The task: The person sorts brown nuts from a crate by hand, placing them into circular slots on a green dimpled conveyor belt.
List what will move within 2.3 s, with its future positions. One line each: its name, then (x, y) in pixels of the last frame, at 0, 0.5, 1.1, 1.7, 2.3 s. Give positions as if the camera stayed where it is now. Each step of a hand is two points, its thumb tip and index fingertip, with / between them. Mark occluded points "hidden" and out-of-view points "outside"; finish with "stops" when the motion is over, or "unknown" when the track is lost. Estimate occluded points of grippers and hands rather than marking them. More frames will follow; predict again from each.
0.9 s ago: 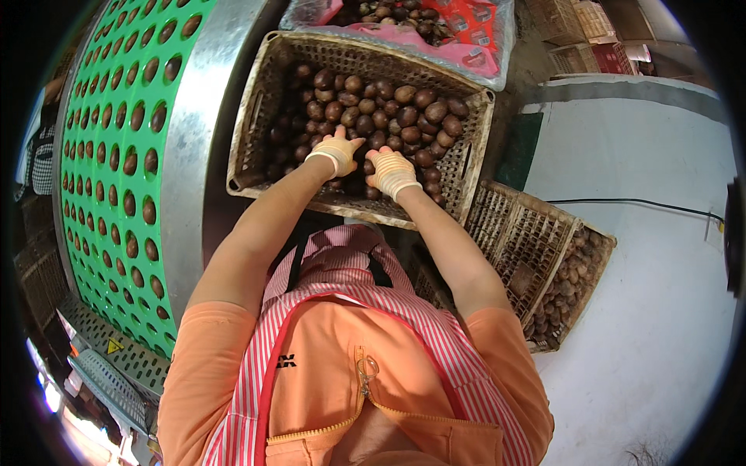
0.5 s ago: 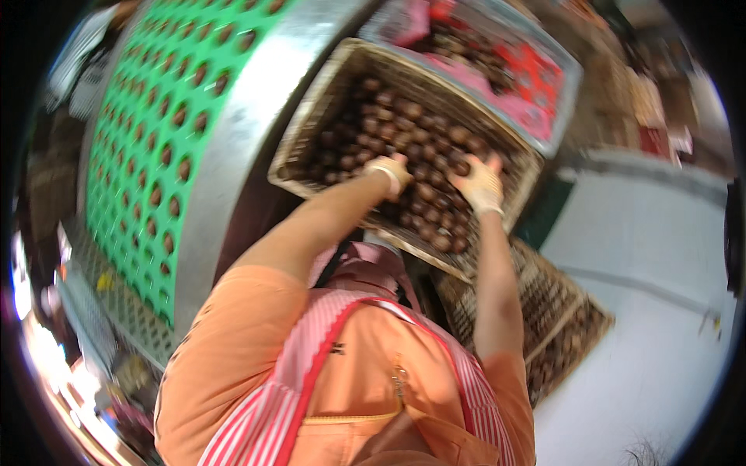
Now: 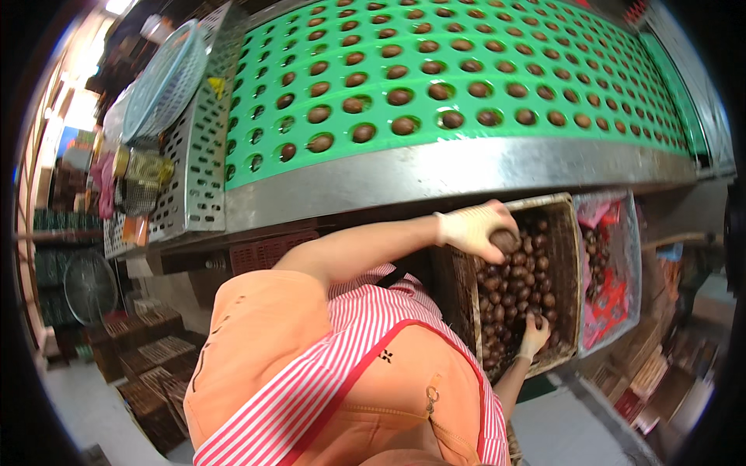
handful of brown nuts: (504, 240) (259, 141) (266, 93) hidden hidden
handful of brown nuts: (536, 319) (518, 205) (348, 120) (265, 152) (292, 127)
left hand: (491, 259)/(508, 235) (269, 139)/(263, 131) (268, 90)/(264, 88) (231, 167)/(230, 160) (251, 144)/(246, 135)
right hand: (533, 313)/(540, 315) (539, 204)/(528, 190) (334, 136)/(343, 120) (272, 166)/(262, 152) (287, 138)/(292, 114)

